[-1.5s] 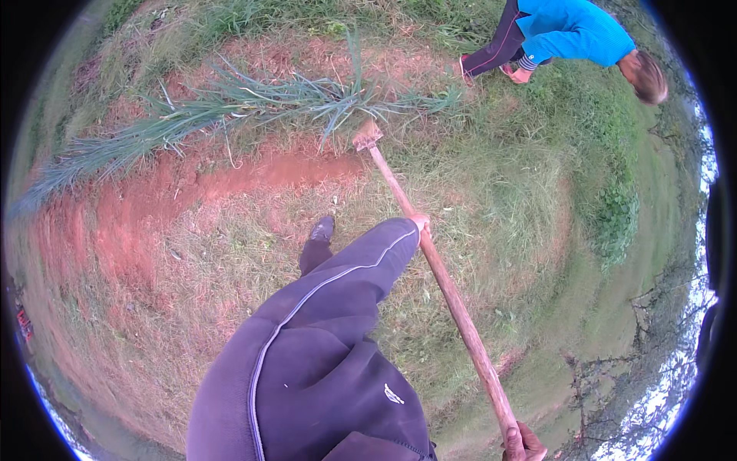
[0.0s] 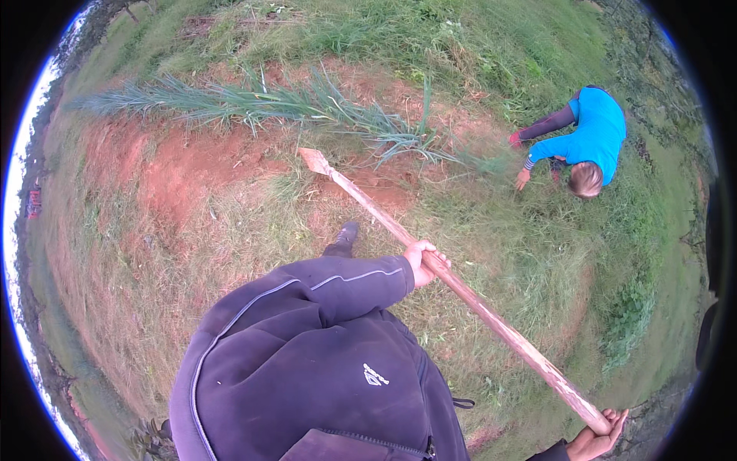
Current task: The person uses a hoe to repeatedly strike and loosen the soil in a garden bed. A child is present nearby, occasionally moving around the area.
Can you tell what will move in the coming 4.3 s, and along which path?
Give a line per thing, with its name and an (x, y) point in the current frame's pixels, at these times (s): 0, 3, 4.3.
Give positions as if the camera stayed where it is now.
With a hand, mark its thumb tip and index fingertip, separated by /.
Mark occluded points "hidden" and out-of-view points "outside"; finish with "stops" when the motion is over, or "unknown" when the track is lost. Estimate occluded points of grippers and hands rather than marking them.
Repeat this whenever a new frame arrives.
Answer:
hoe with long wooden handle: (440, 270) (410, 152) (407, 229)
left hand: (431, 244)/(430, 246) (400, 155)/(399, 160) (374, 219)/(378, 221)
right hand: (618, 414)/(629, 404) (709, 264)/(693, 266) unknown

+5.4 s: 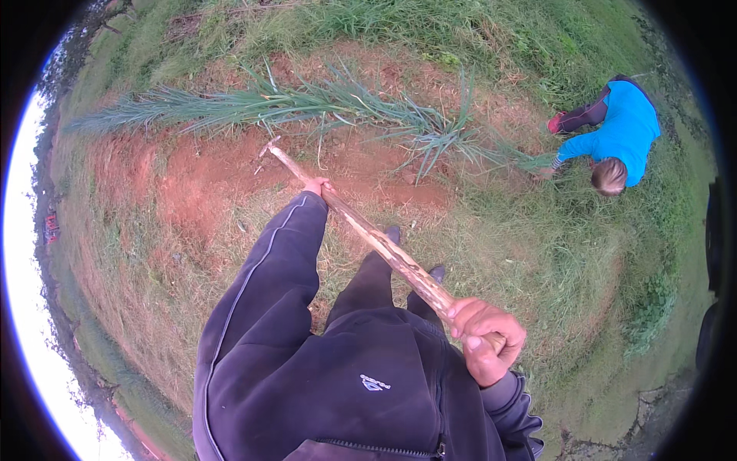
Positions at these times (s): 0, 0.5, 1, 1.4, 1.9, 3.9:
hoe with long wooden handle: (359, 225) (411, 243) (507, 314) (501, 336) (450, 255) (467, 366)
left hand: (329, 178)/(325, 183) (417, 227)/(409, 230) (510, 291)/(508, 295) (501, 303)/(499, 306) (436, 207)/(435, 209) (464, 345)/(458, 338)
right hand: (476, 336)/(482, 331) (554, 402)/(551, 402) unknown

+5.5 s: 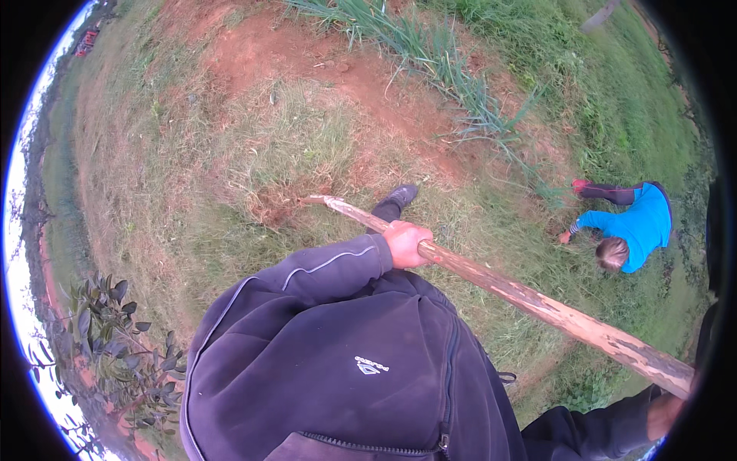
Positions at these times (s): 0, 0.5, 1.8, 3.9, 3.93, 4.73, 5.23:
hoe with long wooden handle: (442, 257) (431, 261) (494, 161) (445, 247) (446, 249) (353, 247) (296, 231)
left hand: (430, 260)/(420, 250) (407, 261)/(400, 251) (492, 182)/(491, 190) (452, 234)/(454, 236) (459, 237)/(461, 239) (329, 238)/(333, 242) (279, 220)/(281, 224)
right hand: (692, 334)/(688, 335) (683, 309)/(685, 294) (663, 217)/(659, 213) (594, 269)/(595, 260) (598, 273)/(599, 263) (494, 265)/(497, 256) (436, 239)/(439, 229)

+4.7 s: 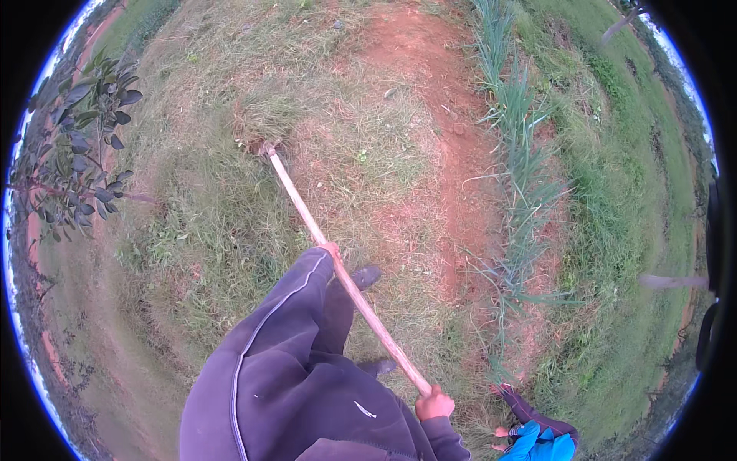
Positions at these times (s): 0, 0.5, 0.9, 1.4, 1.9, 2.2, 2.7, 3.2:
hoe with long wooden handle: (343, 274) (320, 219) (330, 241) (275, 258) (276, 267) (355, 346) (364, 417) outside
left hand: (333, 245)/(333, 250) (316, 193)/(314, 196) (334, 210)/(334, 214) (293, 190)/(291, 195) (308, 207)/(306, 210) (342, 243)/(340, 245) (390, 325)/(386, 323) (361, 455)/(356, 451)
right hand: (422, 396)/(431, 393) (410, 347)/(419, 342) (398, 373)/(411, 367) (263, 390)/(278, 393) (279, 414)/(283, 413) outside outside unknown

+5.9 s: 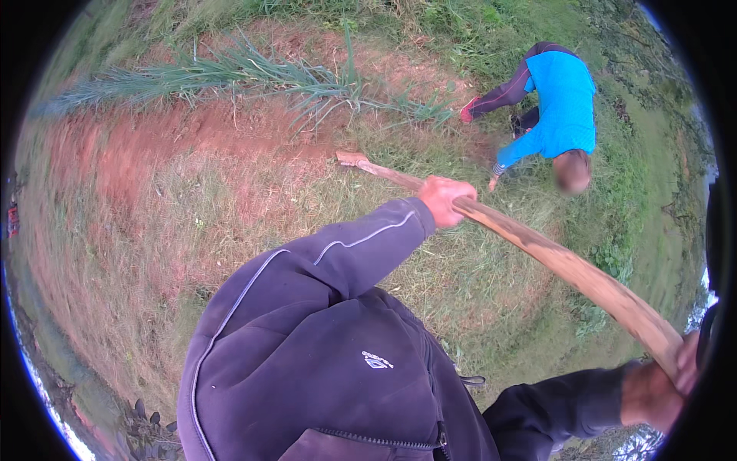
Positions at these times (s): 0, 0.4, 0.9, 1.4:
hoe with long wooden handle: (474, 211) (437, 252) (418, 301) (350, 284)
left hand: (470, 221)/(477, 211) (417, 226)/(421, 213) (411, 258)/(408, 258) (353, 289)/(350, 288)

